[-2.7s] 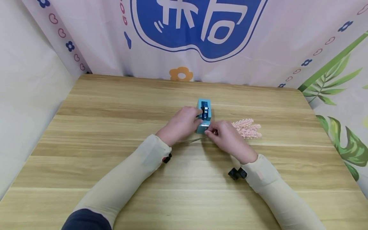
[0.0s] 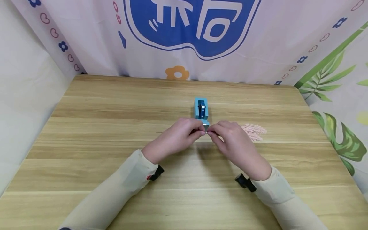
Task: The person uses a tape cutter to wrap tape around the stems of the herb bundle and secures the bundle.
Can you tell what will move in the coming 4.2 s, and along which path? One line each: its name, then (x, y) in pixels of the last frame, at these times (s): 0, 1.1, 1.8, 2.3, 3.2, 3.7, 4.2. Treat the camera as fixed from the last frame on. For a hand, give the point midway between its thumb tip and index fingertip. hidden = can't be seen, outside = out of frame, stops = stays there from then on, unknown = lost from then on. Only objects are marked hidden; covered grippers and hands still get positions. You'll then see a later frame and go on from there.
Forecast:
pink flowering herb bundle: (251, 132) (255, 137) (252, 138) (253, 137) (253, 138) (249, 141) (246, 142)
left hand: (200, 134) (199, 134) (197, 133) (198, 134) (197, 136) (193, 139) (190, 142)
right hand: (202, 134) (201, 134) (200, 134) (200, 135) (201, 137) (201, 141) (200, 143)

